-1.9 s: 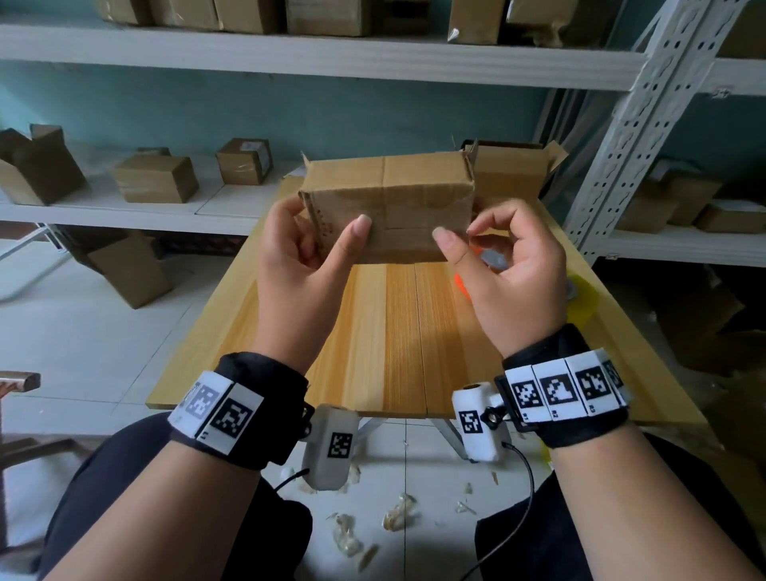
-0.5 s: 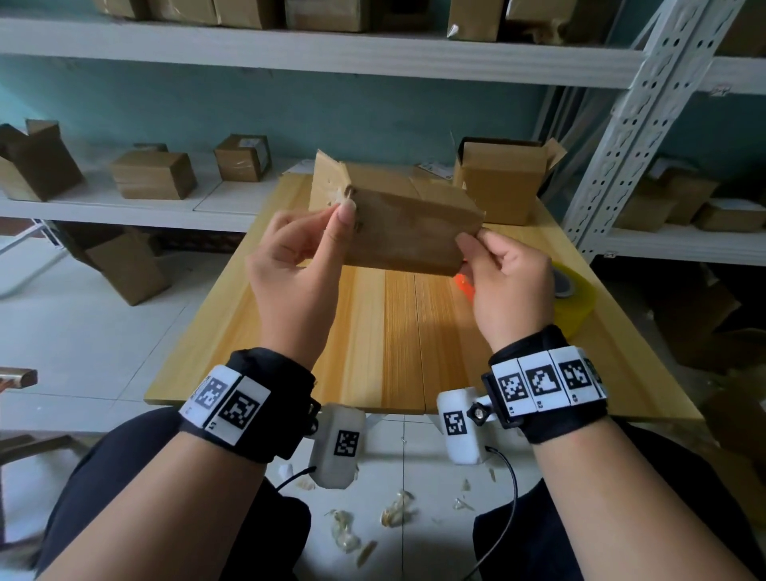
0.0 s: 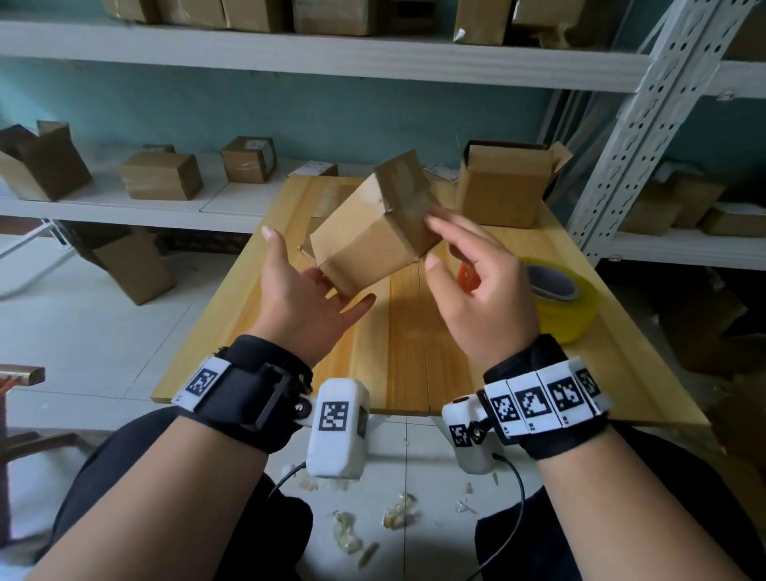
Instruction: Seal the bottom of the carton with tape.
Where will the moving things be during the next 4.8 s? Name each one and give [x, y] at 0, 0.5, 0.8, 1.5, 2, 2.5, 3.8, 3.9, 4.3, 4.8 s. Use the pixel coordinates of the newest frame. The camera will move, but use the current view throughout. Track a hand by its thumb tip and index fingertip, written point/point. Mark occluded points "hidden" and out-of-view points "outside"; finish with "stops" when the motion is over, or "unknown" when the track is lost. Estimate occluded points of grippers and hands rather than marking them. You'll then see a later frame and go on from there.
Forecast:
small brown carton with taped bottom: [373, 225] [383, 213] [389, 223] [397, 241] [395, 256] [394, 268] [397, 277] stops
left hand: [273, 227]/[343, 260] [288, 198]/[315, 217] [331, 200]/[341, 208] [347, 242]/[349, 259] [348, 231]/[362, 253] [355, 221]/[356, 238] [281, 217]/[296, 236] [275, 217]/[292, 236] stops
right hand: [437, 256]/[439, 207] [428, 246]/[473, 207] [455, 228]/[457, 208] [456, 247]/[454, 205] [458, 235]/[458, 225] [447, 242]/[446, 231] [512, 215]/[490, 231] [515, 221]/[491, 233] stops

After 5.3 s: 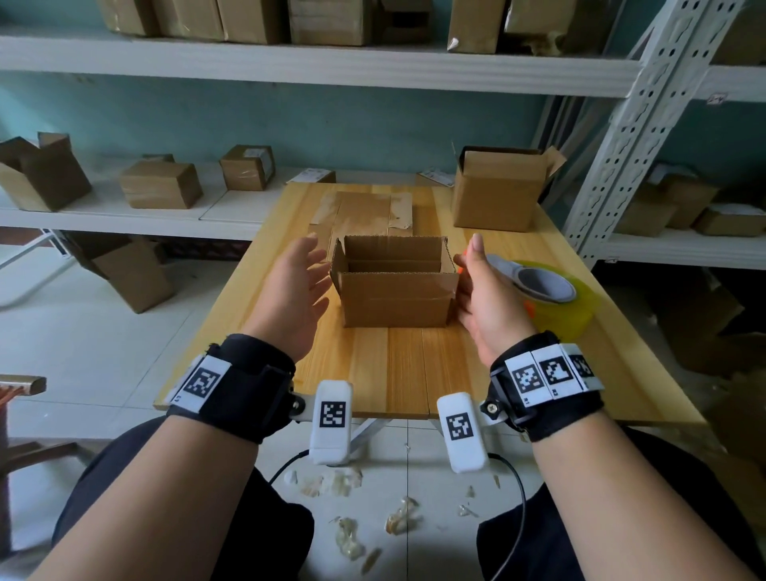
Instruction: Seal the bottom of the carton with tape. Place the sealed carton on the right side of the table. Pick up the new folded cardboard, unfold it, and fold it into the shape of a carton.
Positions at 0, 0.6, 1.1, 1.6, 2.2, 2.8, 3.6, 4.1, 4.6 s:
small brown carton with taped bottom: [395, 281] [392, 278] [404, 214] [502, 153] [503, 217] stops
left hand: [314, 238]/[333, 254] [354, 236]/[367, 252] [343, 190]/[365, 200] [451, 128]/[462, 161] [474, 176]/[462, 207] [376, 149]/[397, 172] [300, 234]/[325, 239] [293, 210]/[318, 218] [300, 217]/[291, 238]
right hand: [482, 223]/[455, 243] [450, 242]/[442, 247] [477, 184]/[463, 188] [580, 87]/[550, 138] [546, 188]/[528, 214] [554, 165]/[526, 163] [467, 257]/[449, 248] [429, 218]/[424, 222] [408, 224]/[401, 219]

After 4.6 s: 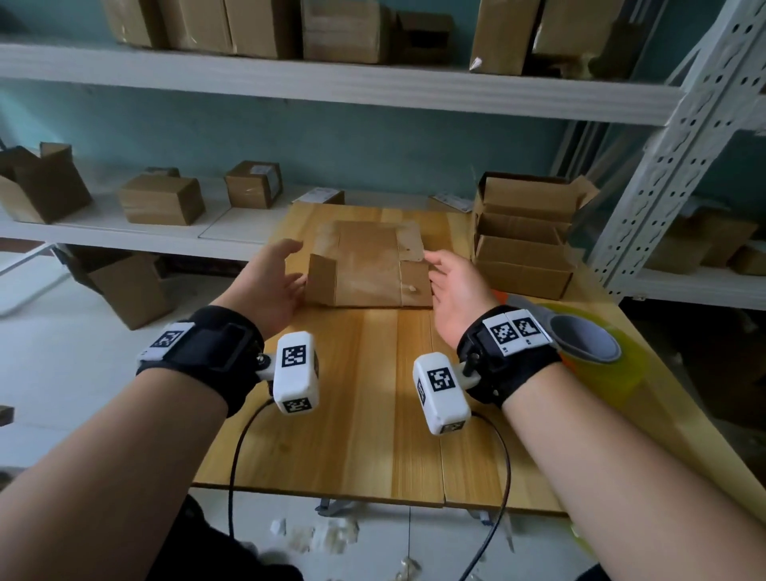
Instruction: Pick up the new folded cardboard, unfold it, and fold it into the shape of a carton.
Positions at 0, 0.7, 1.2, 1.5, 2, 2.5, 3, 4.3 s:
larger foldable brown cardboard carton: [369, 264] [327, 279] [409, 265] [416, 286] [412, 290] [412, 290] [410, 292] [428, 293]
left hand: [301, 245]/[290, 266] [351, 279]/[357, 284] [366, 283]/[331, 244] [358, 288]/[351, 273] [348, 293]/[348, 275] [352, 294]/[345, 283] [382, 331]/[358, 262] [356, 349]/[377, 294]
right hand: [423, 258]/[414, 251] [401, 330]/[392, 268] [482, 278]/[480, 268] [479, 304]/[482, 286] [459, 311]/[470, 293] [461, 310]/[461, 297] [452, 318]/[463, 287] [459, 350]/[493, 257]

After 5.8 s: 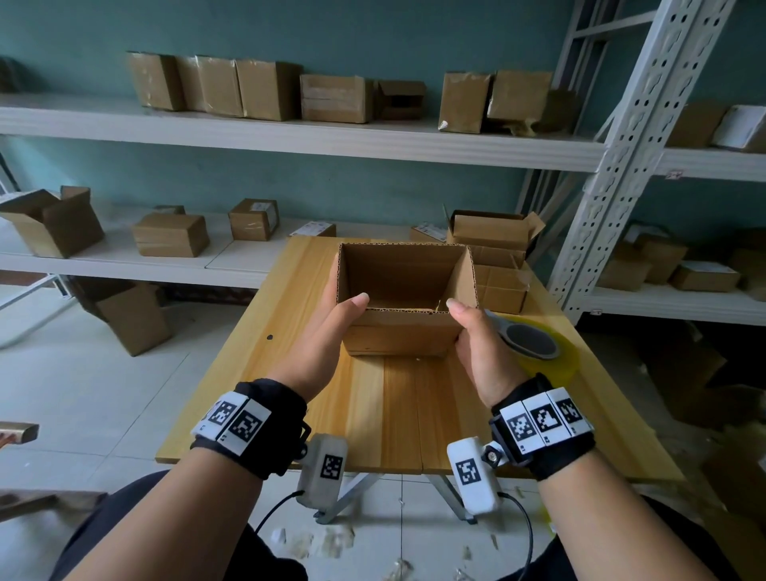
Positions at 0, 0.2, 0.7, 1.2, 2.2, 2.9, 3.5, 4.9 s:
left hand: [365, 288]/[361, 267] [368, 291]/[349, 254] [367, 284]/[343, 255] [366, 289]/[350, 253] [359, 284]/[344, 244] [362, 283]/[352, 245] [341, 278]/[338, 259] [357, 276]/[353, 274]
right hand: [450, 295]/[444, 290] [447, 298]/[438, 292] [452, 295]/[465, 253] [443, 296]/[465, 255] [450, 295]/[452, 263] [436, 295]/[458, 249] [463, 281]/[454, 263] [447, 286]/[451, 274]

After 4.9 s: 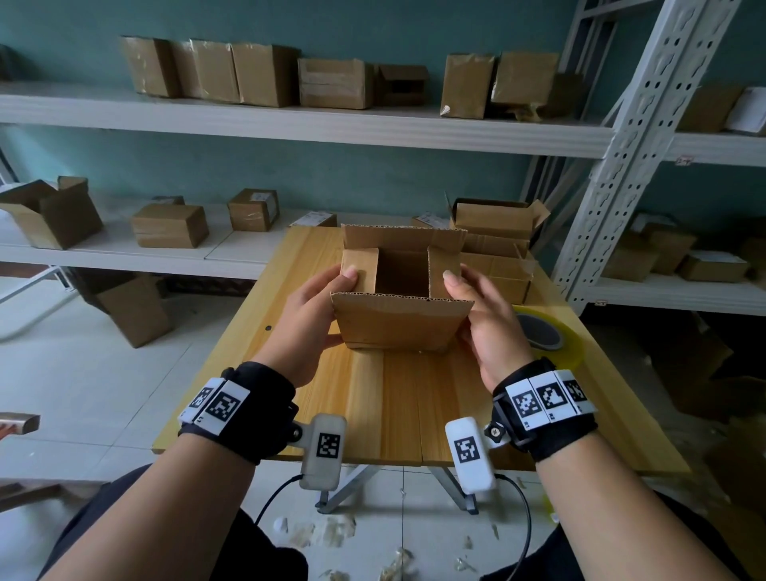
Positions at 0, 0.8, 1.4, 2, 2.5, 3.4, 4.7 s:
left hand: [355, 265]/[352, 264] [348, 264]/[347, 263] [356, 269]/[345, 263] [355, 273]/[350, 268] [340, 258]/[348, 260] [365, 292]/[349, 250] [367, 288]/[349, 253]
right hand: [448, 274]/[452, 262] [457, 265]/[453, 261] [444, 282]/[452, 263] [447, 285]/[461, 262] [469, 261]/[463, 242] [431, 303]/[460, 250] [432, 297]/[461, 249]

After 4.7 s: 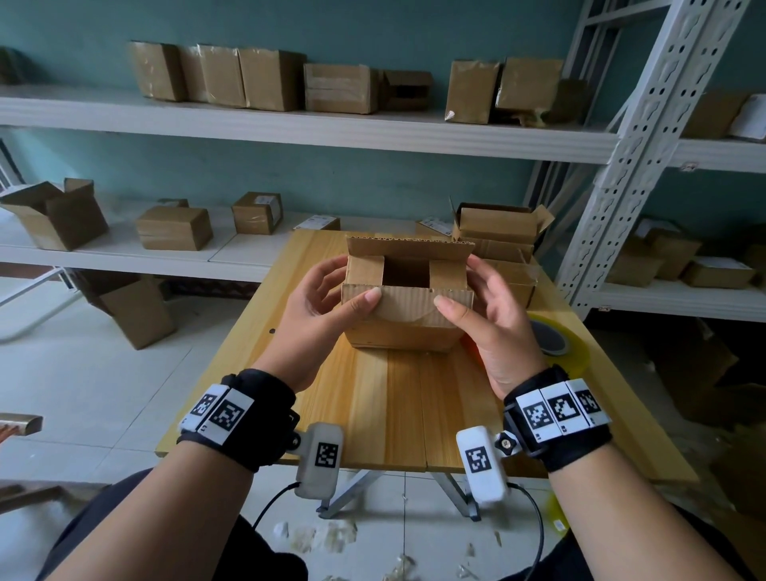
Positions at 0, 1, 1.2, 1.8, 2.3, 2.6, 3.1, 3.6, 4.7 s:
larger foldable brown cardboard carton: [407, 295] [406, 296] [406, 296] [406, 304] [405, 312] [405, 318] [405, 321] stops
left hand: [373, 292]/[354, 257] [377, 290]/[353, 257] [378, 289]/[353, 257] [365, 279]/[354, 253] [358, 279]/[356, 266] [363, 285]/[363, 264] [368, 279]/[358, 247] [367, 282]/[358, 271] [356, 271]/[364, 275]
right hand: [438, 302]/[466, 254] [439, 300]/[466, 254] [450, 292]/[464, 253] [451, 285]/[463, 253] [461, 278]/[466, 255] [460, 279]/[465, 259] [466, 273]/[470, 247] [466, 276]/[457, 260] [468, 278]/[452, 271]

